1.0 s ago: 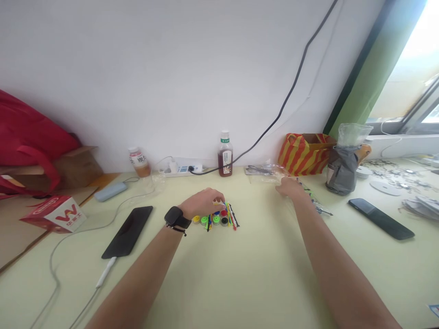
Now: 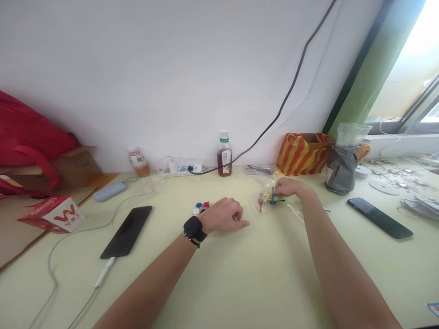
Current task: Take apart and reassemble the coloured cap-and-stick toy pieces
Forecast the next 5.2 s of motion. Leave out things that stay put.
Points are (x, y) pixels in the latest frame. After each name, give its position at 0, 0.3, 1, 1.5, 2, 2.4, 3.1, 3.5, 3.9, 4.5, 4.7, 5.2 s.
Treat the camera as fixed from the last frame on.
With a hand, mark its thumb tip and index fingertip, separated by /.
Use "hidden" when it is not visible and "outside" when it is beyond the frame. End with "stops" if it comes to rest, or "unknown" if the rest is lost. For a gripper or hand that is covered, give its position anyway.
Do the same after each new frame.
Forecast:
clear plastic bag: (267, 194) (261, 195) (271, 175) stops
red toy cap: (262, 203) (257, 207) (252, 223) (253, 223) (255, 223) (243, 207) (243, 197) (243, 201) (242, 198) (235, 202) stops
red toy stick: hidden (259, 209) (252, 225) (255, 227) (258, 229) (244, 209) (244, 191) (244, 197) (248, 191) (255, 198) (255, 199) (250, 199)
yellow toy cap: hidden hidden hidden hidden hidden hidden hidden hidden hidden (266, 219) (263, 213) (255, 197)
yellow toy stick: hidden hidden hidden (261, 217) (261, 217) (261, 217) (261, 217) (261, 217) (261, 217) (261, 217) (259, 212) (256, 201)
blue toy stick: hidden (262, 185) (268, 215) stops
black toy cap: hidden (267, 200) (279, 221) stops
black toy stick: hidden (270, 198) (276, 221) stops
left hand: (248, 225)/(237, 225) (244, 213)/(241, 213) (251, 217)/(251, 212) (254, 224)/(259, 217) (256, 227)/(258, 224) (241, 211)/(245, 210) (245, 195)/(242, 194) (244, 199)/(244, 198) (243, 203)/(245, 200) (237, 206)/(239, 206) (237, 204)/(239, 201) (241, 205)/(243, 201)

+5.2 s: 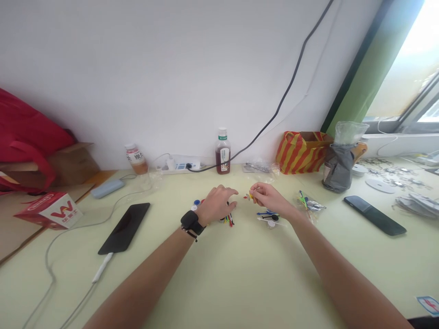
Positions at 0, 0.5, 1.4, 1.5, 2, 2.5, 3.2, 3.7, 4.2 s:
yellow toy cap: (252, 195) (244, 197) (243, 206) stops
blue toy cap: (269, 212) (269, 212) (269, 212) (269, 212) (269, 212) (268, 203) (256, 196) (250, 193) (258, 185)
blue toy stick: (264, 213) (264, 213) (264, 213) (264, 213) (264, 213) (262, 206) (254, 196) (249, 194) (256, 182)
left hand: (238, 202)/(241, 198) (243, 205)/(244, 204) (239, 208)/(241, 210) (240, 210)/(244, 207) (237, 215)/(243, 206) (237, 213)/(238, 203) (236, 214)/(237, 205) (238, 213)/(241, 206) (241, 209)/(245, 199)
right hand: (249, 193)/(252, 196) (249, 200)/(245, 198) (254, 202)/(250, 202) (251, 203)/(247, 203) (270, 212)/(269, 210) (266, 210)/(269, 207) (254, 201)/(250, 200) (250, 193)/(246, 197) (257, 185)/(250, 184)

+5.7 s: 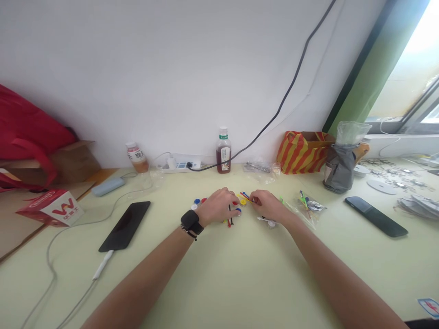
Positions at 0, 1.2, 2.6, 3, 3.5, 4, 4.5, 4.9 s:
blue toy stick: (247, 196) (254, 204) stops
green toy cap: hidden (254, 191) (243, 208) stops
green toy stick: hidden (255, 187) hidden (257, 201) stops
black toy cap: (275, 217) (275, 217) (275, 217) (274, 216) (271, 207) (254, 195) (248, 195) (240, 220)
black toy stick: (272, 217) (272, 217) (272, 217) (270, 216) (266, 206) (253, 190) (251, 186) (254, 200)
left hand: (240, 213)/(240, 207) (246, 193)/(248, 185) (246, 212)/(247, 210) (241, 214)/(244, 204) (246, 210)/(243, 200) (244, 206)/(244, 194) (249, 209)/(246, 207) (242, 229)/(242, 228)
right hand: (257, 205)/(251, 205) (255, 188)/(251, 188) (267, 204)/(269, 206) (280, 220)/(277, 217) (273, 212)/(272, 212) (255, 198)/(255, 197) (255, 194)/(250, 195) (257, 202)/(259, 203)

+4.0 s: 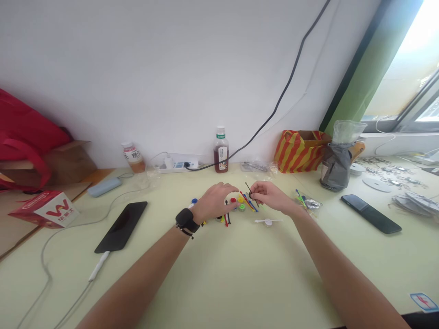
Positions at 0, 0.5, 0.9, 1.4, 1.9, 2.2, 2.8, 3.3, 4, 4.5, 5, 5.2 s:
blue toy stick: (252, 204) (252, 204) (252, 204) (252, 204) (252, 204) hidden hidden hidden (252, 212) (255, 213) (256, 212) (253, 209)
green toy stick: (255, 200) (255, 200) (255, 200) (255, 200) (255, 200) hidden hidden hidden hidden hidden (257, 213) (255, 210)
black toy cap: (251, 195) (245, 194) (237, 220) (234, 213) stops
black toy stick: (249, 189) (248, 185) (251, 200) (251, 200) (251, 200) (251, 200) (251, 200) (251, 206) (254, 210) (256, 213) (256, 210) (254, 208)
white toy cap: (268, 222) (268, 222) (268, 222) (268, 218) (260, 201) (246, 194) (243, 217) stops
white toy stick: (268, 221) (268, 221) (268, 221) (262, 216) (263, 206) (249, 195) (251, 196) hidden hidden hidden hidden hidden
left hand: (241, 205)/(241, 194) (245, 208)/(243, 207) (239, 228)/(240, 227) (237, 220)/(241, 210) (243, 210)/(245, 201) (250, 204)/(250, 201) (248, 223)/(252, 219) (245, 217)/(249, 210) (245, 215)/(248, 212) (245, 216)/(247, 211) (248, 221)/(251, 211) (250, 224)/(253, 214)
right hand: (252, 197)/(253, 196) (252, 193)/(247, 194) (255, 201)/(256, 202) (268, 221)/(268, 220) (260, 204)/(260, 203) (251, 200)/(250, 200) (252, 198)/(251, 192) (249, 204)/(248, 205) (248, 207)/(241, 201) (253, 211)/(247, 206) (254, 209)/(248, 203) (253, 205)/(249, 200)

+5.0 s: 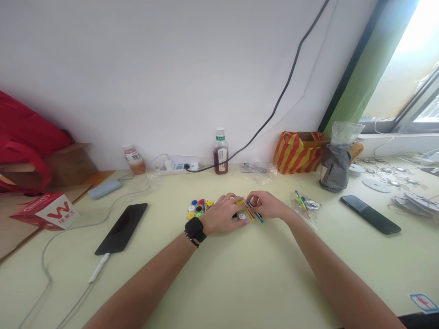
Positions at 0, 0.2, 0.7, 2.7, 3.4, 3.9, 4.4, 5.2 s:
clear plastic bag: (304, 208) (304, 208) (304, 208) (286, 211) (284, 202) (275, 180) (271, 178) (266, 174)
red toy stick: (250, 210) (250, 210) (240, 211) stops
blue toy stick: (256, 213) (253, 210) (243, 210) stops
green toy stick: (257, 214) (255, 211) (241, 213) stops
black toy stick: (256, 211) (254, 209) (243, 208) stops
green toy cap: hidden hidden hidden (289, 205) (282, 199) (272, 199) (272, 209) (259, 189)
green toy stick: hidden hidden hidden hidden (282, 198) (271, 198) (272, 210) (262, 191)
black cap-and-stick toy: hidden hidden hidden (300, 213) (295, 204) (287, 203) (284, 195) (284, 195)
left hand: (248, 222)/(251, 212) (250, 225)/(253, 216) (221, 192)/(221, 185) (202, 208)/(198, 190) (261, 216)/(258, 218) (258, 209)/(256, 208) (270, 215)/(275, 205) (260, 194)/(262, 189)
right hand: (254, 211)/(248, 205) (253, 206)/(249, 202) (251, 209)/(248, 207) (294, 198)/(295, 199) (293, 193)/(286, 191) (284, 172)/(276, 172) unknown

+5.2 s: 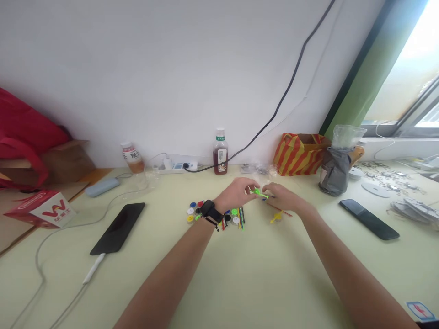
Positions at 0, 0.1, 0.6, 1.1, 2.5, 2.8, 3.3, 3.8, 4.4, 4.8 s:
green toy cap: (259, 192) (253, 186) (236, 174) (243, 180) hidden hidden (251, 190) (251, 200) (250, 211) hidden
green toy stick: (261, 194) (257, 188) (241, 169) (244, 175) hidden hidden (253, 189) (264, 193) (274, 206) hidden
yellow toy cap: (278, 217) (278, 217) (278, 217) (278, 217) (278, 217) (278, 217) (278, 217) (279, 215) (279, 214) (265, 198)
yellow toy stick: (275, 218) (275, 218) (275, 218) (275, 218) (275, 218) (275, 218) hidden hidden (274, 212) (263, 197)
left hand: (260, 197)/(262, 191) (256, 190)/(256, 184) (244, 178)/(235, 173) (249, 181)/(245, 181) (246, 184)/(243, 184) (246, 184)/(243, 184) (256, 197)/(251, 192) (259, 206)/(254, 203) (252, 209)/(253, 204) (269, 205)/(269, 198)
right hand: (268, 196)/(263, 192) (268, 200)/(263, 195) (269, 174)/(267, 169) (271, 205)/(273, 207) (273, 164)/(275, 161) (262, 192)/(262, 190) (263, 197)/(260, 197) (265, 200)/(260, 199) (283, 218)/(284, 218) (270, 201)/(268, 200)

